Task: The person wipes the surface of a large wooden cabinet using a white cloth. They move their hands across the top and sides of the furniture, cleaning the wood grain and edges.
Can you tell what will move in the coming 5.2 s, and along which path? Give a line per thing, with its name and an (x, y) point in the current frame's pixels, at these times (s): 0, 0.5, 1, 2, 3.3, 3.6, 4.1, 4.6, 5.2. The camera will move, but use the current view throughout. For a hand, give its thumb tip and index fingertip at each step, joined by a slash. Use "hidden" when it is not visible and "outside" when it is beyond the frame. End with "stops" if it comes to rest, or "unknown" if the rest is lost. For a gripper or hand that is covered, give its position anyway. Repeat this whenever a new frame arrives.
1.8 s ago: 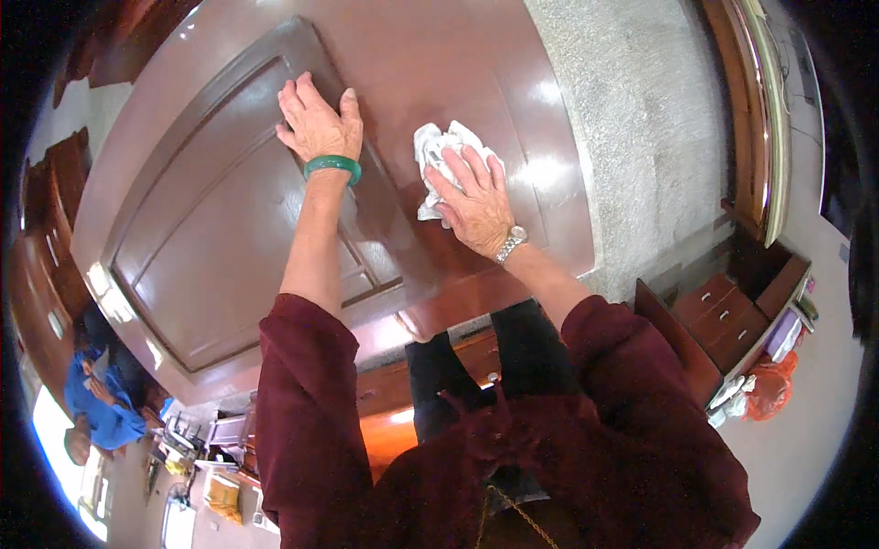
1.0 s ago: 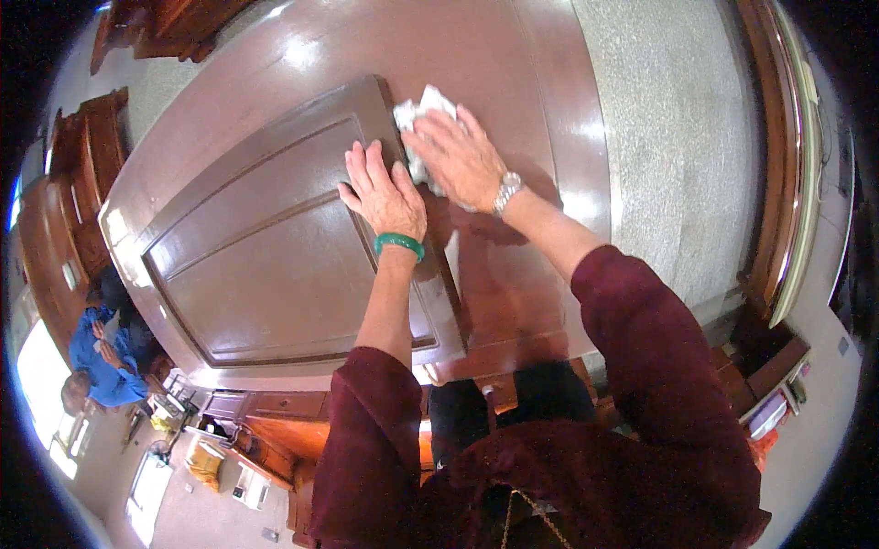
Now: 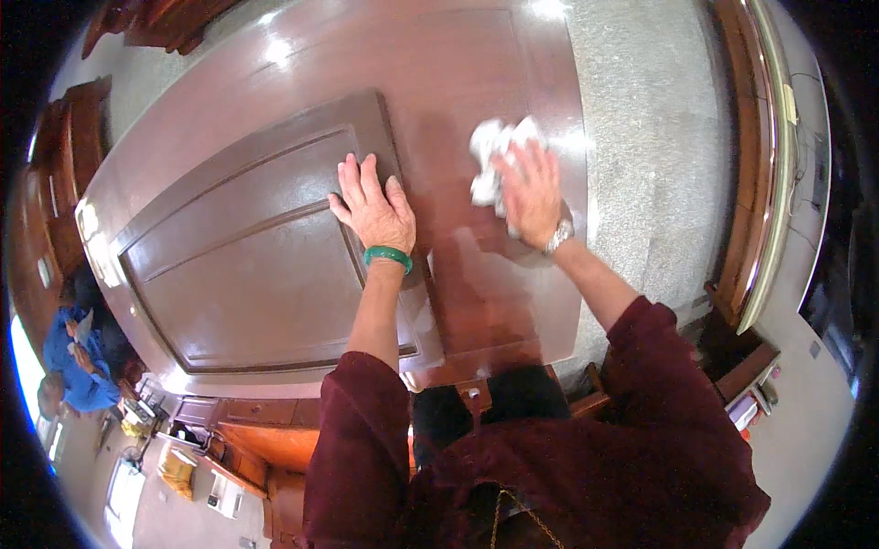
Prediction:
white cloth: (501, 161) (383, 47) (323, 22) (561, 137) (480, 321) (543, 244) (433, 328) (388, 272) (395, 243)
left hand: (391, 181)/(371, 157) (393, 182)/(371, 157) (385, 190)/(365, 165) (382, 169)/(357, 149) (401, 154)/(350, 125) (387, 147)/(339, 123) (383, 149)/(352, 129) (331, 265)/(319, 250) (322, 359)/(302, 349)
right hand: (509, 185)/(497, 155) (381, 32)/(379, 7) (336, 21)/(329, 4) (563, 88)/(576, 71) (491, 341)/(479, 331) (557, 190)/(562, 174) (444, 344)/(434, 336) (403, 292)/(392, 282) (381, 215)/(372, 197)

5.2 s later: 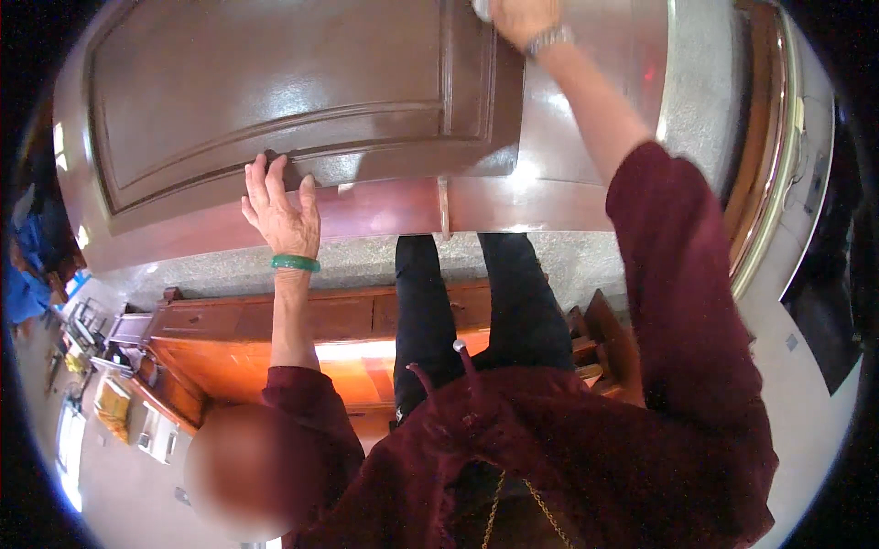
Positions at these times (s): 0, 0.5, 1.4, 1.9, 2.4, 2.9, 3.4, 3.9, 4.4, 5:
white cloth: (482, 8) (465, 38) (401, 90) (294, 113) (285, 105) (142, 163) (184, 145) (128, 225) (152, 253) (342, 205)
left hand: (307, 179)/(282, 156) (316, 173)/(290, 148) (388, 298)/(380, 290) (368, 301)/(363, 295) (328, 317)/(325, 312) (336, 316)/(335, 312) (337, 302)/(335, 299) (338, 286)/(338, 281) (314, 276)/(314, 271) (309, 298)/(310, 292)
right hand: outside (478, 43)/(464, 22) (414, 103)/(392, 79) (322, 124)/(284, 124) (305, 127)/(288, 110) (153, 179)/(146, 172) (193, 150)/(184, 142) (130, 222)/(124, 217) (152, 251)/(143, 243) (364, 209)/(342, 197)

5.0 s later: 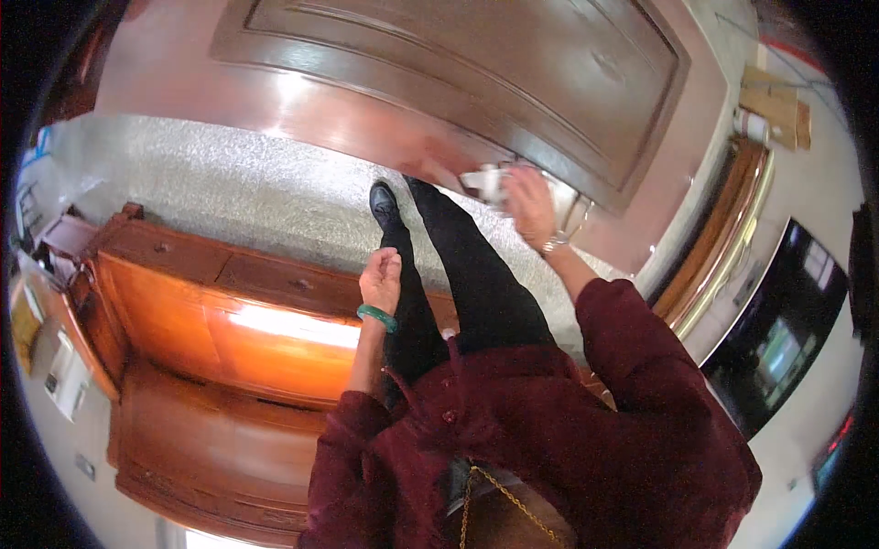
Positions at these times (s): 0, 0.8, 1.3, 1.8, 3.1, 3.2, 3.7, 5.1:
white cloth: (494, 185) (568, 134) (603, 128) (578, 132) outside outside (632, 54) (661, 33)
left hand: (396, 257)/(394, 252) (422, 262)/(421, 256) (479, 163)/(478, 151) (557, 162)/(554, 119) outside outside (620, 79)/(640, 71) (656, 45)/(671, 33)
right hand: (510, 197)/(505, 180) (546, 156)/(570, 124) (615, 121)/(633, 108) (639, 134)/(643, 127) (629, 149)/(642, 150) (628, 152)/(647, 155) (626, 157)/(643, 158) (620, 151)/(641, 154)

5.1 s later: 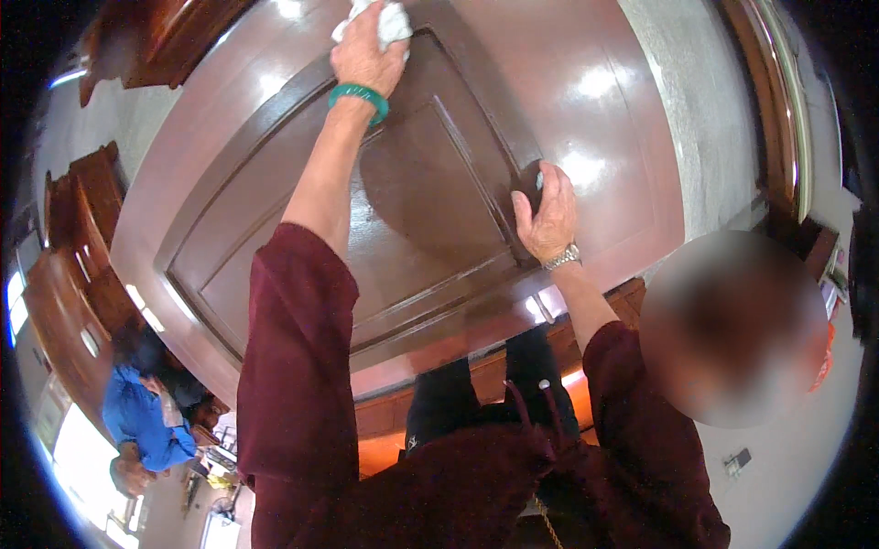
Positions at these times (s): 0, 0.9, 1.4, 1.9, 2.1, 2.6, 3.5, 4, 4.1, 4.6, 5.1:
white cloth: (379, 23) (585, 217) (581, 162) (566, 234) (553, 210) (519, 17) (649, 224) (659, 204) (672, 208) (663, 197) (696, 226)
left hand: (399, 38)/(382, 4) (550, 195)/(538, 170) (492, 97)/(456, 75) (504, 93)/(455, 73) (515, 99)/(458, 80) (522, 107)/(465, 85) (513, 89)/(449, 67) (512, 80)/(438, 60) (517, 81)/(444, 62) (499, 88)/(433, 66) (642, 121)/(604, 91)
right hand: (518, 194)/(544, 160) (592, 208)/(600, 183) (585, 186)/(583, 167) (578, 261)/(568, 249) (567, 230)/(558, 217) (532, 36)/(520, 22) (638, 244)/(644, 228) (660, 202)/(664, 184) (680, 195)/(683, 186) (665, 198)/(667, 186) (689, 249)/(701, 230)

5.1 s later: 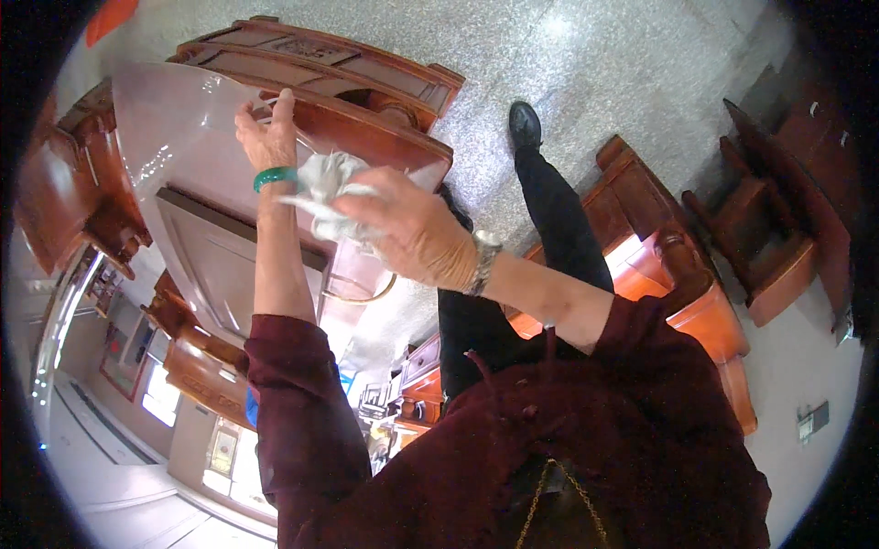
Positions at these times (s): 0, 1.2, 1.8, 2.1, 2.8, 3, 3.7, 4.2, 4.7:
white cloth: (334, 199) (255, 87) (226, 65) (323, 73) (287, 57) (208, 67) (468, 131) (350, 85) (470, 136)
left hand: (285, 89)/(254, 101) (307, 103)/(268, 115) (322, 105)/(279, 114) (323, 106)/(285, 116) (328, 105)/(287, 117) (328, 104)/(287, 116) (313, 102)/(277, 116) (309, 96)/(269, 110) (307, 97)/(270, 112)
right hand: (361, 227)/(340, 202) (271, 85)/(263, 71) (250, 71)/(243, 62) (325, 77)/(315, 70) (276, 57)/(275, 50) (204, 62)/(199, 58) (444, 110)/(441, 113) (376, 91)/(353, 86) (446, 117)/(443, 131)

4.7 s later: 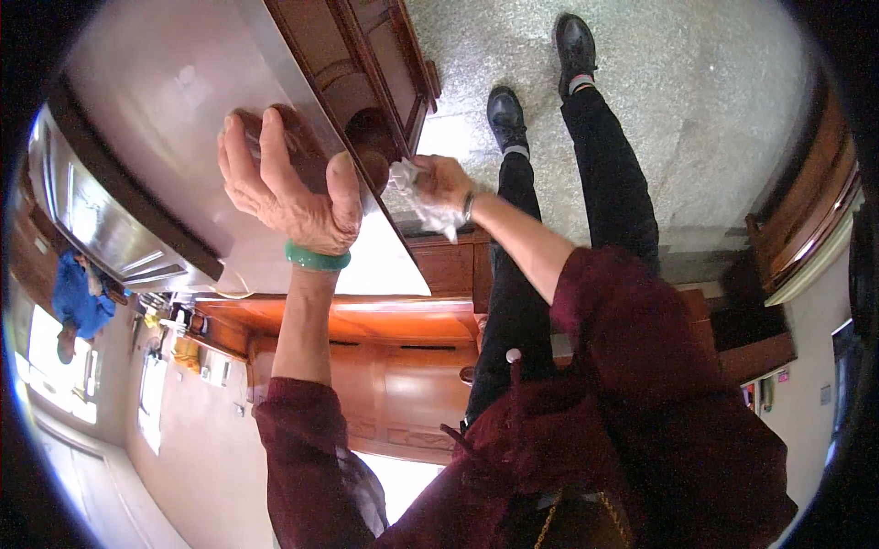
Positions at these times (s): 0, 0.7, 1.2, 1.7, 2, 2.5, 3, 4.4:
white cloth: (419, 196) (422, 95) outside (439, 156) outside hidden outside (192, 98)
left hand: (346, 153)/(272, 110) (359, 177)/(276, 129) (361, 190)/(284, 137) (372, 178)/(297, 132) (382, 161)/(325, 124) (410, 156)/(366, 114) (433, 173)/(392, 139) (627, 163)/(637, 160)
right hand: (412, 158)/(398, 168) (410, 84)/(406, 85) outside (439, 147)/(428, 140) outside unknown

